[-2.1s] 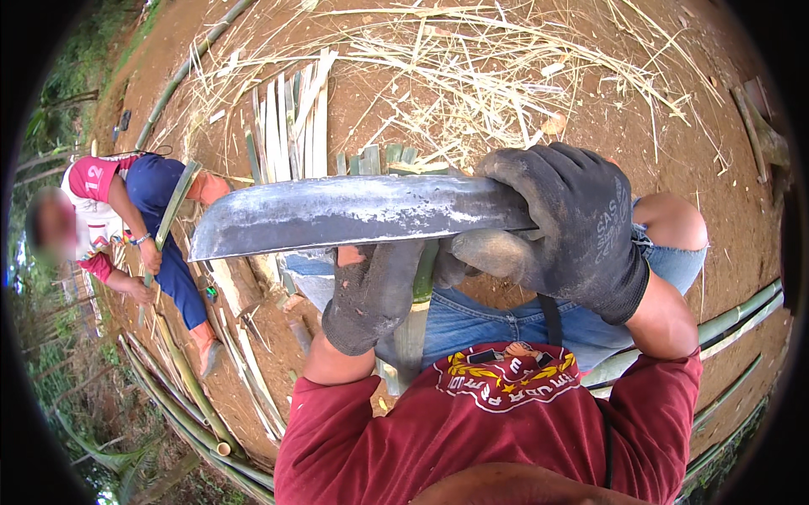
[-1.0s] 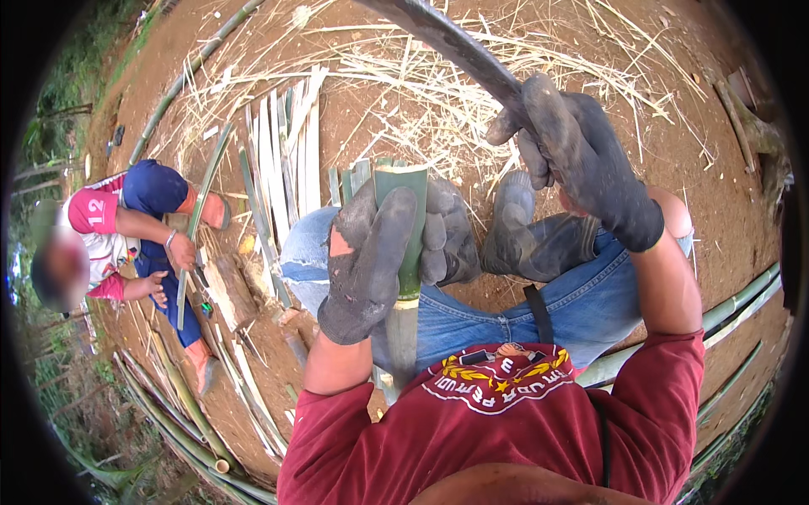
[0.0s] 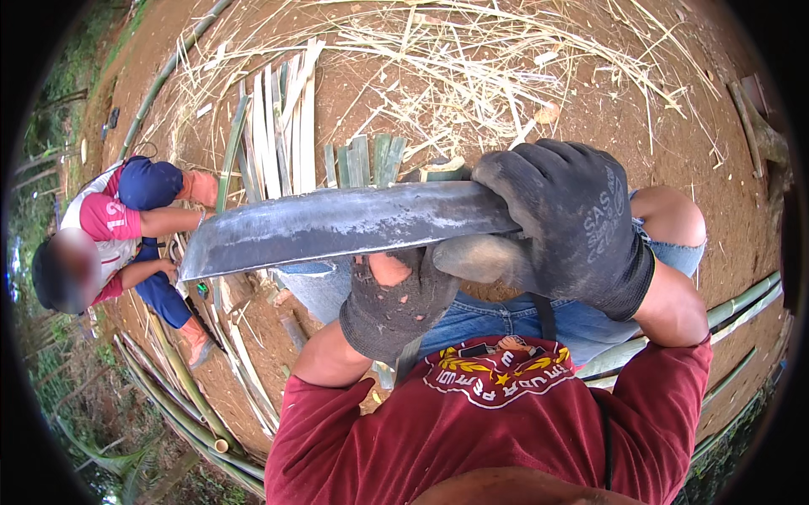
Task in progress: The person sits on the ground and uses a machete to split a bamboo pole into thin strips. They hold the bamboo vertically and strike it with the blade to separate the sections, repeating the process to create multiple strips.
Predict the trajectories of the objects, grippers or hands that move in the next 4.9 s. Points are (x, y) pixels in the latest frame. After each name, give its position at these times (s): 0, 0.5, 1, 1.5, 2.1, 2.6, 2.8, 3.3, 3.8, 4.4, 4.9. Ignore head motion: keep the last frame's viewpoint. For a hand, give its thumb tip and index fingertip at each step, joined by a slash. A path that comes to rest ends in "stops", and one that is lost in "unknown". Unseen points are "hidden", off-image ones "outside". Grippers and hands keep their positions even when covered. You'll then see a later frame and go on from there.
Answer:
steel machete: (360, 221) (361, 202) (379, 178) (386, 57) (358, 227) (359, 215) (356, 217) (348, 206) (477, 34) (355, 237) (362, 221)
green split bamboo section: (408, 357) (412, 352) (405, 342) (421, 313) (411, 343) (412, 341) (411, 341) (408, 320) (407, 297) (411, 313) (396, 335)
left hand: (469, 242)/(464, 194) (468, 232)/(465, 192) (453, 206)/(462, 189) (442, 205)/(466, 199) (422, 242)/(419, 204) (418, 248)/(410, 205) (405, 245)/(397, 201) (411, 215)/(416, 185) (394, 214)/(437, 215) (402, 260)/(390, 209) (407, 250)/(406, 209)
right hand: (458, 262)/(480, 167) (456, 248)/(484, 166) (482, 168)/(505, 144) (520, 152)/(532, 163) (449, 275)/(480, 199) (447, 269)/(483, 197) (443, 264)/(481, 198) (438, 218)/(474, 175) (550, 93)/(534, 129) (448, 290)/(486, 207) (450, 271)/(489, 201)

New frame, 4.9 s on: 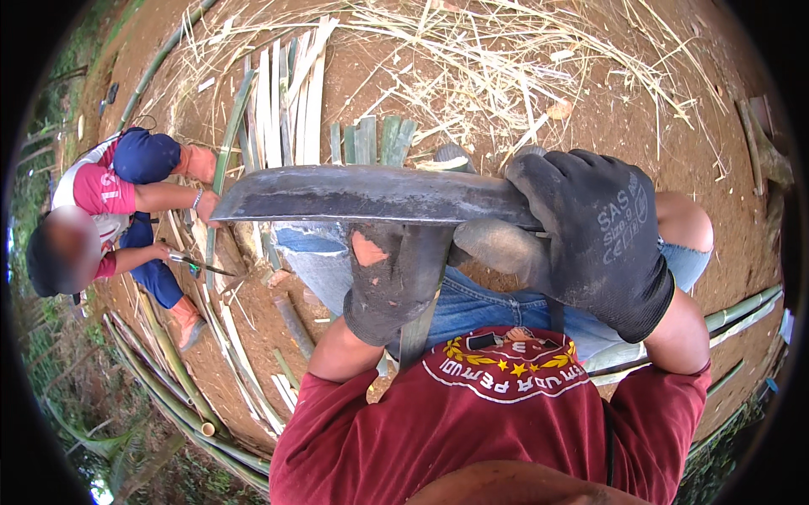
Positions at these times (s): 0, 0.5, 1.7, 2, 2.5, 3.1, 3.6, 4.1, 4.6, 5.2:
steel machete: (386, 194) (578, 48) (385, 201) (381, 203) (553, 22) (563, 50) (364, 213) (363, 206) (353, 209) (366, 126)
green split bamboo section: (421, 318) (426, 267) (432, 285) (431, 288) (434, 257) (429, 269) (420, 277) (419, 278) (422, 274) (432, 283)
left hand: (438, 226)/(437, 184) (446, 226)/(470, 201) (427, 224)/(420, 187) (429, 217)/(434, 186) (436, 192)/(474, 202) (431, 177)/(457, 176) (369, 212)/(332, 179) (385, 223)/(354, 177) (377, 213)/(371, 174) (439, 202)/(461, 189)
right hand: (476, 253)/(520, 183) (628, 80)/(624, 64) (476, 264)/(511, 186) (479, 259)/(518, 197) (602, 83)/(600, 75) (567, 111)/(558, 143) (457, 253)/(504, 191) (457, 254)/(490, 172) (454, 228)/(496, 171) (503, 173)/(522, 152)

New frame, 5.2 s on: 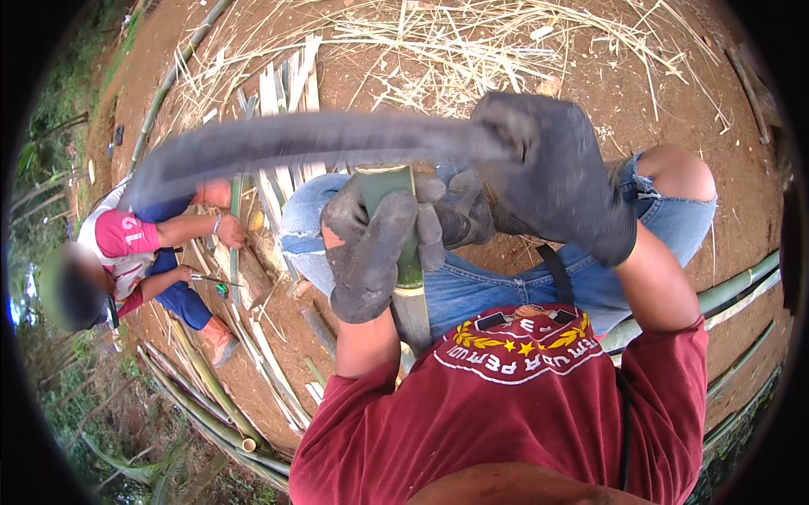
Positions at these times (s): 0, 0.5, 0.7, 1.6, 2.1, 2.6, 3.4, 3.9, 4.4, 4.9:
steel machete: (335, 138) (339, 216) (337, 215) (491, 37) (336, 207) (347, 220) (352, 214) (342, 157) (352, 223) (354, 224)
left hand: (399, 191)/(426, 177) (393, 203)/(413, 179) (400, 206)/(421, 180) (361, 218)/(380, 202) (398, 212)/(427, 192) (371, 225)/(410, 200) (358, 232)/(430, 204) (390, 201)/(416, 187) (337, 258)/(419, 197) (335, 249)/(401, 194)
right hand: (465, 157)/(482, 134) (464, 187)/(457, 154) (465, 189)/(459, 155) (509, 93)/(511, 81) (478, 197)/(458, 153) (458, 210)/(467, 172) (490, 178)/(493, 154) (478, 182)/(479, 160) (475, 218)/(462, 181) (477, 224)/(462, 188)

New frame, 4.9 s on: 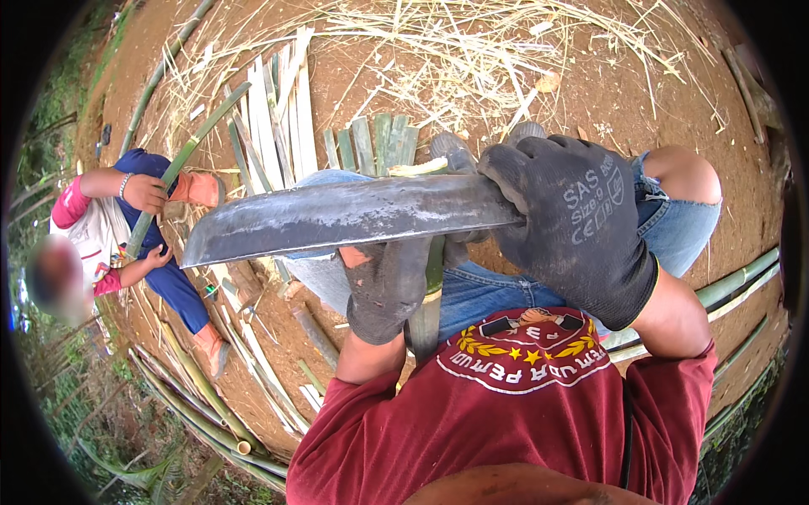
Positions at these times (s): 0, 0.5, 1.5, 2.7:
steel machete: (364, 212) (356, 214) (373, 215) (354, 187)
green split bamboo section: (430, 275) (431, 277) (444, 266) (437, 255)
left hand: (342, 243)/(418, 178) (396, 219)/(438, 175) (427, 198)/(467, 183) (380, 206)/(432, 178)
right hand: (508, 212)/(494, 169) (511, 213)/(501, 179) (535, 203)/(522, 167) (530, 157)/(524, 134)

